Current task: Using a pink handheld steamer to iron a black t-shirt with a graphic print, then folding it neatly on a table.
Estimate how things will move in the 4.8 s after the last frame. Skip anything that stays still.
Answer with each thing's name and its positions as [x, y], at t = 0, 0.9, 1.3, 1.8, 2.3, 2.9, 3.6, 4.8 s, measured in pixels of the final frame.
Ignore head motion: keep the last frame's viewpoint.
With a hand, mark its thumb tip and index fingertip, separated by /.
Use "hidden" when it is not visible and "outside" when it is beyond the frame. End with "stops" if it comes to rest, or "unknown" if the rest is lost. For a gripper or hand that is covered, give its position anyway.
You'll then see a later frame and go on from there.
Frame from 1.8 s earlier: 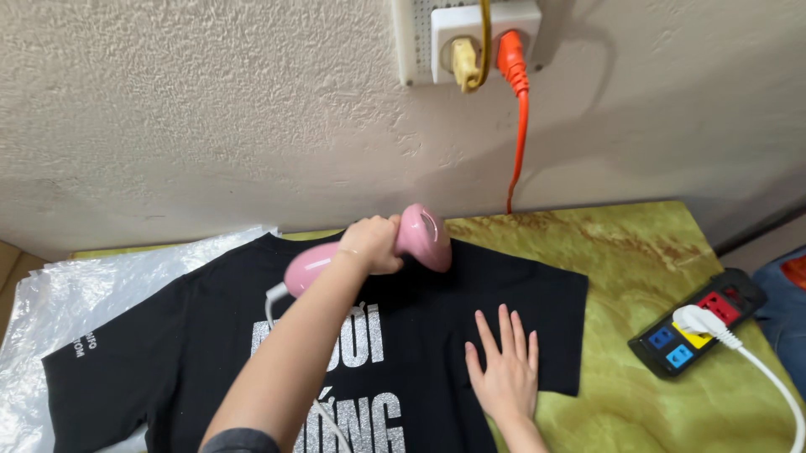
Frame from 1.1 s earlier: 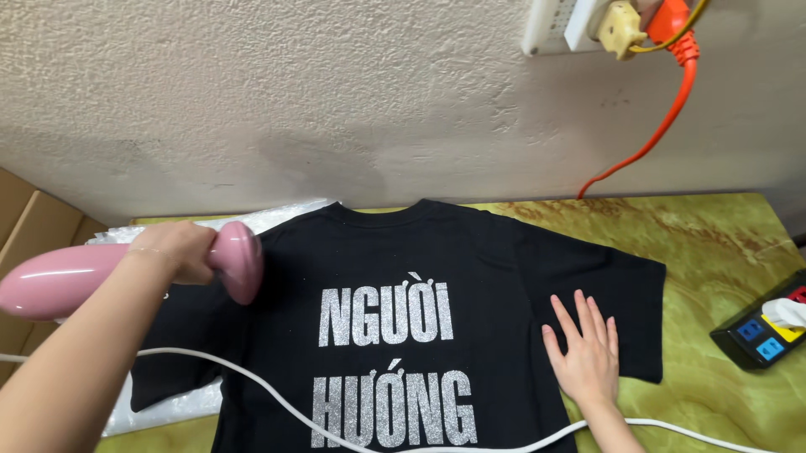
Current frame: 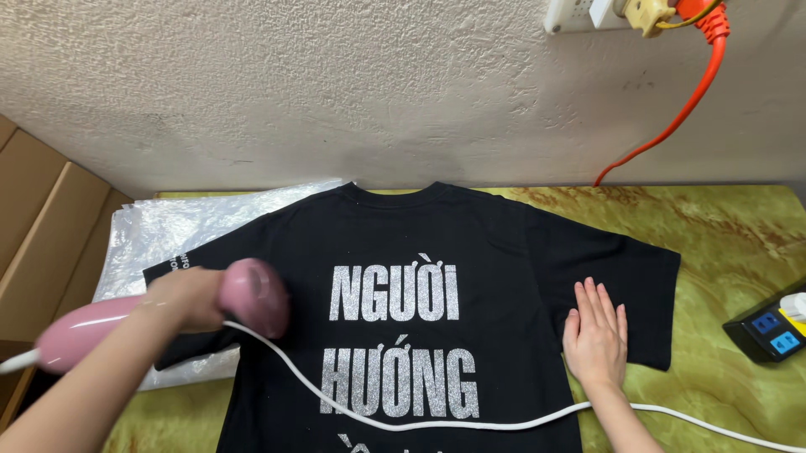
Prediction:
pink handheld steamer: [164, 315] [397, 321] [114, 370] [186, 246] [27, 352] [40, 403] [395, 444] outside
left hand: [210, 314]/[224, 302] [438, 336]/[433, 326] [157, 372]/[164, 363] [214, 243]/[222, 231] [79, 343]/[63, 349] [89, 395]/[82, 392] outside/[438, 440] outside/[231, 446]
right hand: [575, 314]/[578, 285] [577, 309]/[577, 283] [576, 313]/[576, 286] [581, 311]/[580, 283] [581, 313]/[582, 286] [580, 309]/[580, 283] outside outside/[557, 429]

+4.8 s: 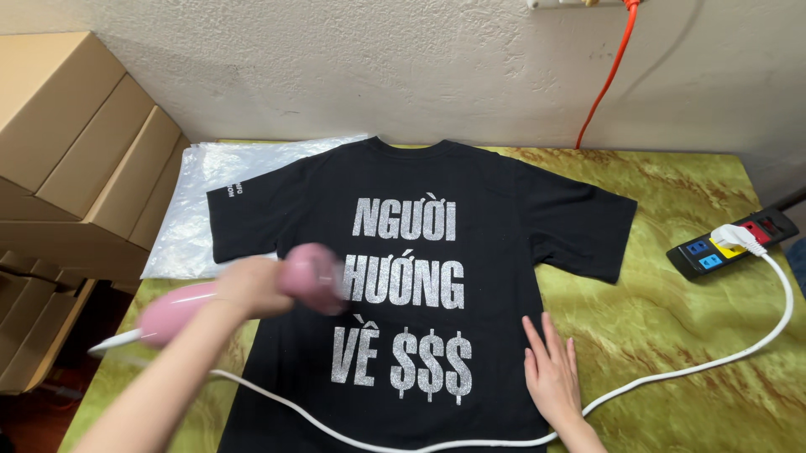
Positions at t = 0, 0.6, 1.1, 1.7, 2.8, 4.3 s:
pink handheld steamer: [246, 296] [472, 351] [209, 333] [296, 391] [111, 421] outside
left hand: [281, 300]/[280, 291] [503, 368]/[502, 352] [261, 335]/[262, 322] [356, 403]/[357, 381] [163, 410]/[171, 403] outside
right hand: [528, 352]/[525, 319] [533, 414]/[559, 375] [546, 424]/[534, 379] outside/[561, 401] outside/[526, 424] outside

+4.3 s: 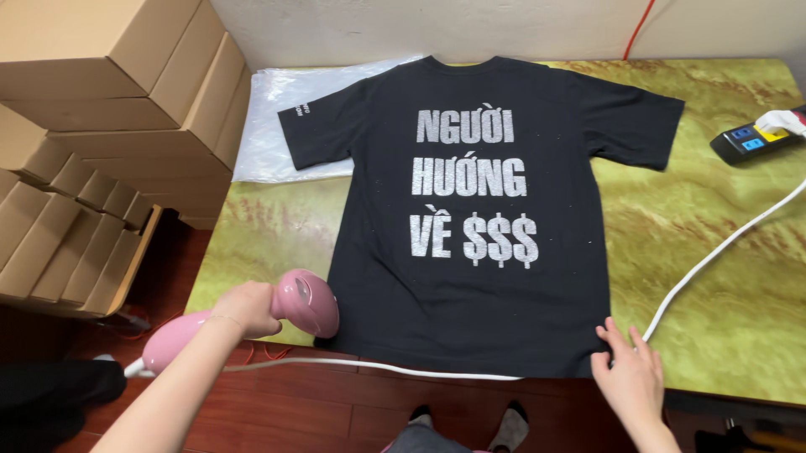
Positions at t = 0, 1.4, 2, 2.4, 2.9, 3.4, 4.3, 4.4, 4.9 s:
pink handheld steamer: [242, 321] [270, 382] [574, 343] [790, 326] [778, 258] [787, 255] stops
black printed t-shirt: [469, 191] [469, 191] [469, 191] [469, 191] [469, 191] [462, 197] [539, 255] [552, 281] [550, 276]
left hand: [272, 324]/[265, 317] [300, 375]/[291, 373] [616, 326]/[594, 323] [726, 351]/[696, 319] [410, 303]/[412, 293] [357, 244]/[339, 232] [390, 202]/[392, 198] [413, 215]/[411, 209] [461, 300]/[471, 297]
right hand: [606, 357]/[603, 325] [595, 384]/[589, 356] [584, 418]/[601, 346] [756, 347]/[776, 327] [757, 276]/[764, 259] [628, 263]/[644, 233] [557, 286]/[557, 287] [586, 328]/[610, 314] [479, 277]/[480, 258]

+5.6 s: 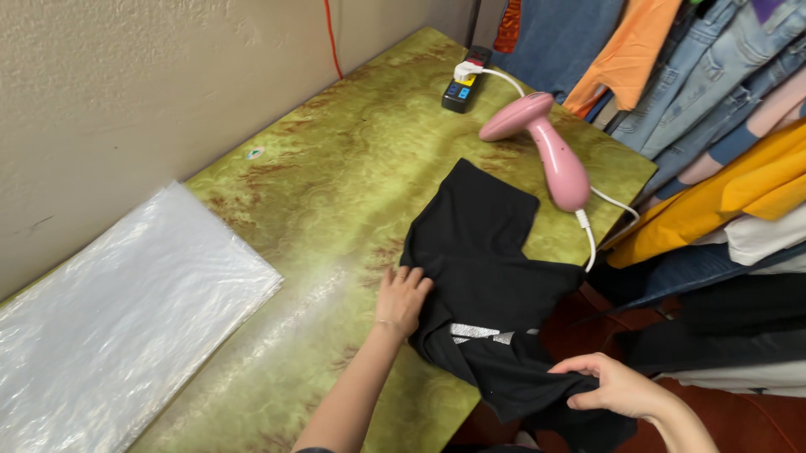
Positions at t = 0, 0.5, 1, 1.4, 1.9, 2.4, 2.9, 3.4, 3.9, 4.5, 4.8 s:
black printed t-shirt: [491, 302] [497, 357] [551, 433] outside outside [394, 373] [328, 271] [325, 260] [310, 263] [311, 260] [316, 251]
left hand: [413, 309]/[428, 285] [425, 417]/[415, 409] outside outside outside outside [109, 283]/[101, 315] [118, 265]/[106, 289] [159, 312]/[125, 309] [123, 381]/[87, 396] [89, 430]/outside
right hand: [568, 403]/[546, 376] [649, 350]/[629, 340] [622, 321]/[608, 311] [629, 307]/[620, 301] [617, 273]/[615, 268] [444, 135]/[442, 125] [338, 114]/[341, 109] [297, 109]/[336, 111] [370, 105]/[388, 108] [375, 164]/[372, 139] [379, 175]/[379, 152]

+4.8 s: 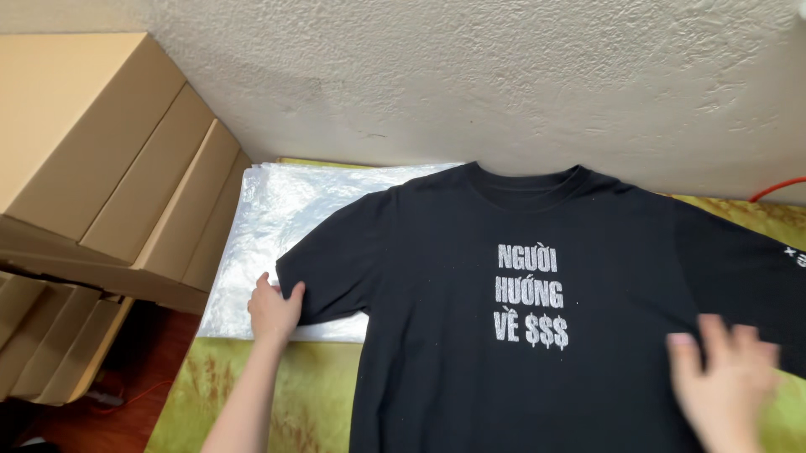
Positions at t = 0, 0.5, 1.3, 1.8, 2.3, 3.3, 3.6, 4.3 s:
left hand: [299, 284]/[264, 275] [302, 241]/[306, 245] [386, 211]/[392, 204] [441, 238]/[426, 213] [468, 251]/[451, 224] [472, 254]/[458, 228] stops
right hand: [681, 340]/[710, 317] [547, 396]/[569, 366] [544, 394]/[565, 365] [544, 388]/[569, 359] outside [588, 284]/[584, 255] [573, 304]/[594, 288] [588, 306]/[586, 303]

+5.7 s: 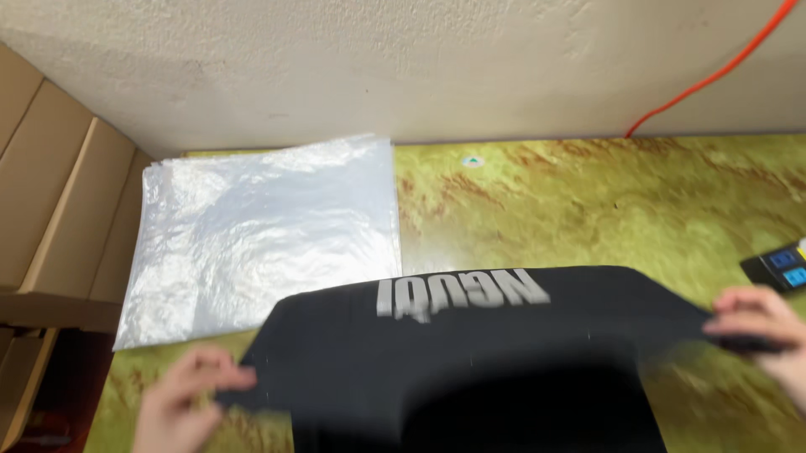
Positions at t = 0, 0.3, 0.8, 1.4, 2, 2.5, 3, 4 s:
black printed t-shirt: [472, 359] [481, 409] [481, 426] [487, 419] stops
left hand: [210, 406]/[251, 378] outside [296, 433]/[286, 411] [387, 330]/[367, 295] outside/[441, 416] outside outside outside/[292, 418]
right hand: [720, 343]/[708, 331] [686, 448]/[664, 430] [658, 418]/[686, 388] [536, 298]/[543, 271] [469, 435]/[466, 394] [581, 447]/[592, 409] outside outside

